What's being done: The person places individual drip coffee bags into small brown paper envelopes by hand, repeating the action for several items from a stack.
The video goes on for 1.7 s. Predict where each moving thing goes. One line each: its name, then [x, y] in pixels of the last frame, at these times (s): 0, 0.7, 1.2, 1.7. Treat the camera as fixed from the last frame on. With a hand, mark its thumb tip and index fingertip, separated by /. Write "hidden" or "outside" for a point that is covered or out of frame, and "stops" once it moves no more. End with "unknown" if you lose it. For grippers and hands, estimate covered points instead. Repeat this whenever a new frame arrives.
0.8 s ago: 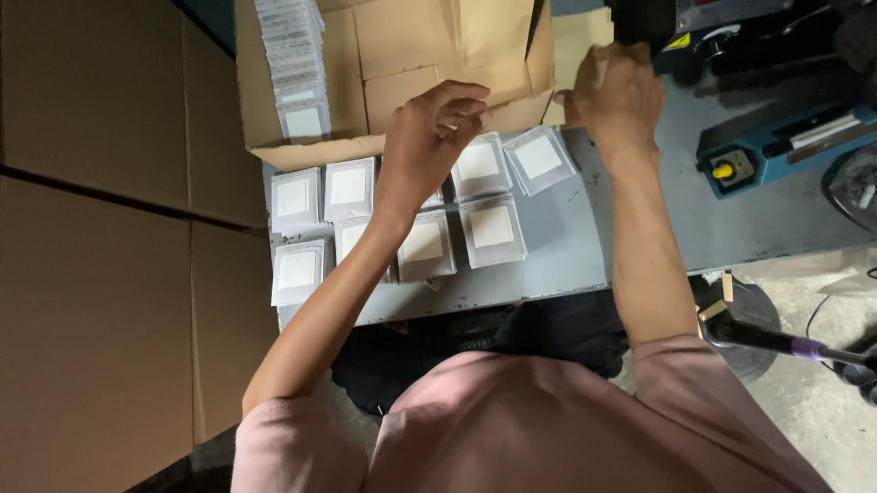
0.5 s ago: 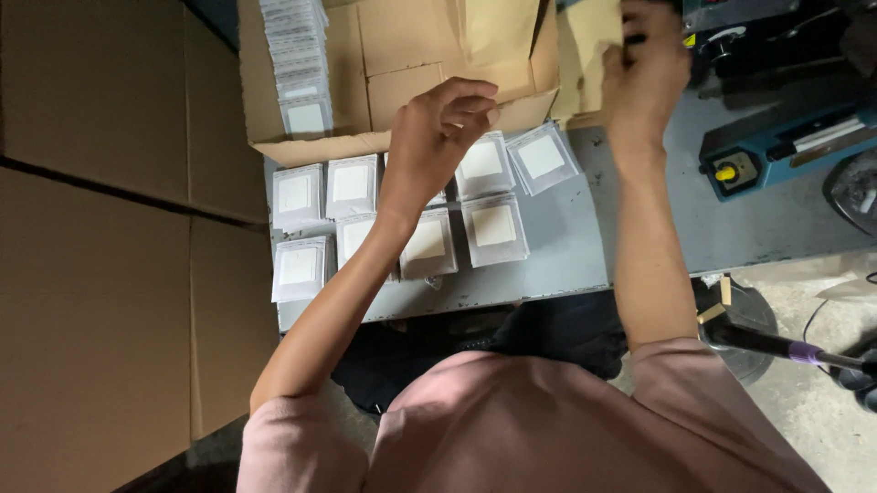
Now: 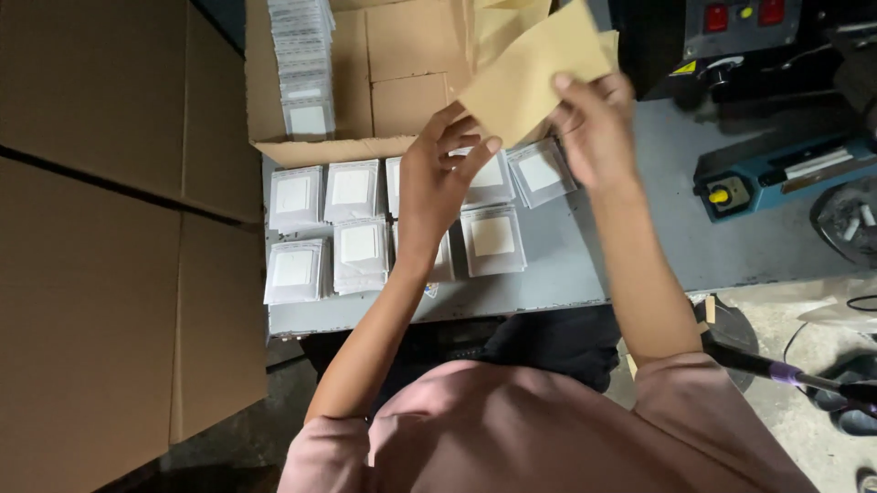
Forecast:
small brown paper envelope: [534, 75] [462, 102] [459, 130] [467, 141]
left hand: [496, 139]/[468, 103] [415, 125]/[415, 128] [430, 142]/[390, 95] [434, 143]/[413, 143]
right hand: [559, 79]/[567, 56] [516, 99]/[517, 97] [515, 108]/[513, 118] [506, 116]/[523, 116]

